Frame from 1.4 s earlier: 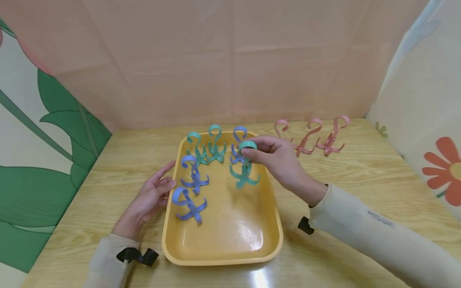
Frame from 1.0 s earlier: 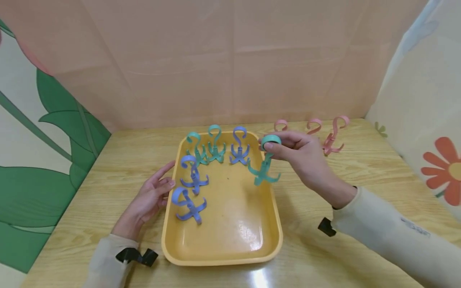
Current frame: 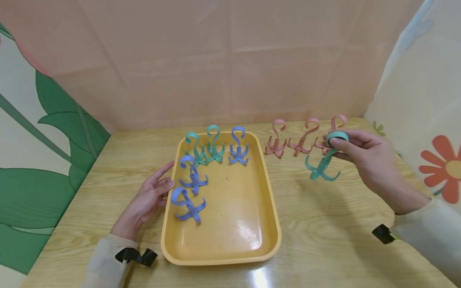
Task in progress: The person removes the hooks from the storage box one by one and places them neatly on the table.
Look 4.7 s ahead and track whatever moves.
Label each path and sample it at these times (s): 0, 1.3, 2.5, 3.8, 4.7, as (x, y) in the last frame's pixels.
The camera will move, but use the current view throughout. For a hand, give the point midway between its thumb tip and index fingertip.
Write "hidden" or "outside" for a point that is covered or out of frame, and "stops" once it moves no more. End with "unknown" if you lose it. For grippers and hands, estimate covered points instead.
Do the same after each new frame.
green plastic hook: (326, 159) (362, 145) (358, 137) (356, 139) (352, 138)
right hand: (340, 139) (382, 125) (376, 116) (371, 118) (375, 110)

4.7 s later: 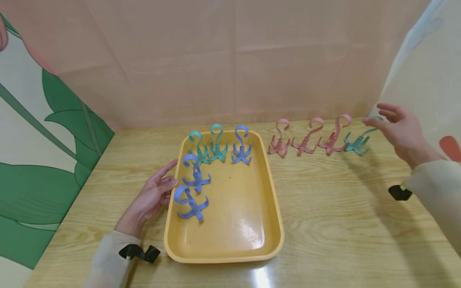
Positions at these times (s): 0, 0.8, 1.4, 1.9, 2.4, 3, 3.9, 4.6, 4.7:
right hand: (381, 110) (341, 113) (294, 125) (267, 129) (254, 129) (246, 129) (243, 134) stops

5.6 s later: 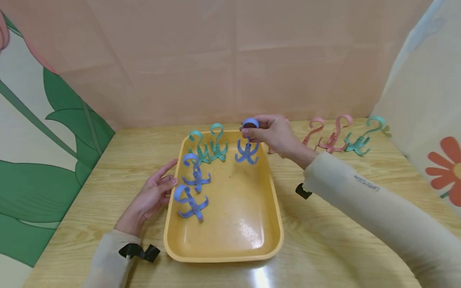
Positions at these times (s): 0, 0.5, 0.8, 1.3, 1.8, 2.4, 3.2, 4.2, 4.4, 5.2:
blue plastic hook: (248, 144) (264, 145) (277, 146) (290, 153) (285, 161) (282, 163) stops
right hand: (251, 129) (270, 129) (283, 130) (297, 138) (291, 148) (288, 151) (290, 141) (231, 150) (216, 155) (191, 179)

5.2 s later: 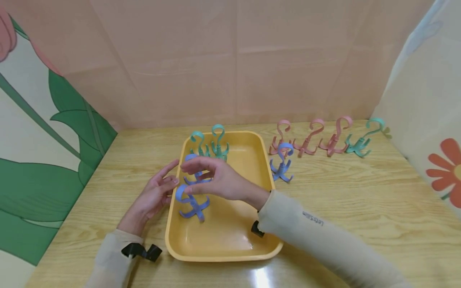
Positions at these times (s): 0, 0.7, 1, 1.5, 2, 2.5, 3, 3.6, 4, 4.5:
blue plastic hook: (193, 205) (193, 205) (193, 205) (192, 205) (192, 205) (193, 206) (194, 207) (196, 206) (197, 205) (201, 196)
right hand: (192, 179) (189, 192) (191, 196) (189, 196) (188, 200) (189, 200) (190, 200) (191, 197) (191, 195) (199, 184)

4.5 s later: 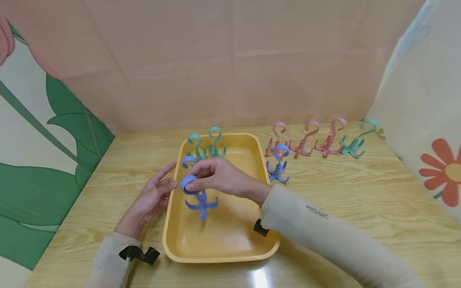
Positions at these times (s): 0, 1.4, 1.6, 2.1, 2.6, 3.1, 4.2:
blue plastic hook: (199, 198) (270, 170) (281, 169) (302, 168) (309, 166) (303, 165) (302, 166)
right hand: (196, 185) (277, 153) (291, 151) (313, 151) (319, 150) (314, 148) (313, 156)

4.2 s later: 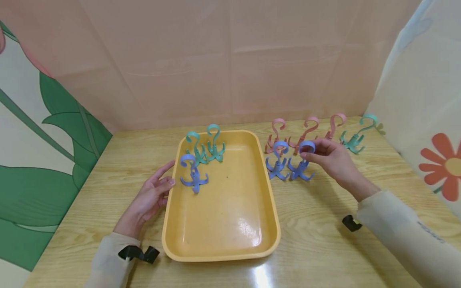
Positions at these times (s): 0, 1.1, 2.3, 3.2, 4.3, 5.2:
right hand: (312, 153) (297, 134) (221, 144) (197, 149) (192, 163) (191, 164)

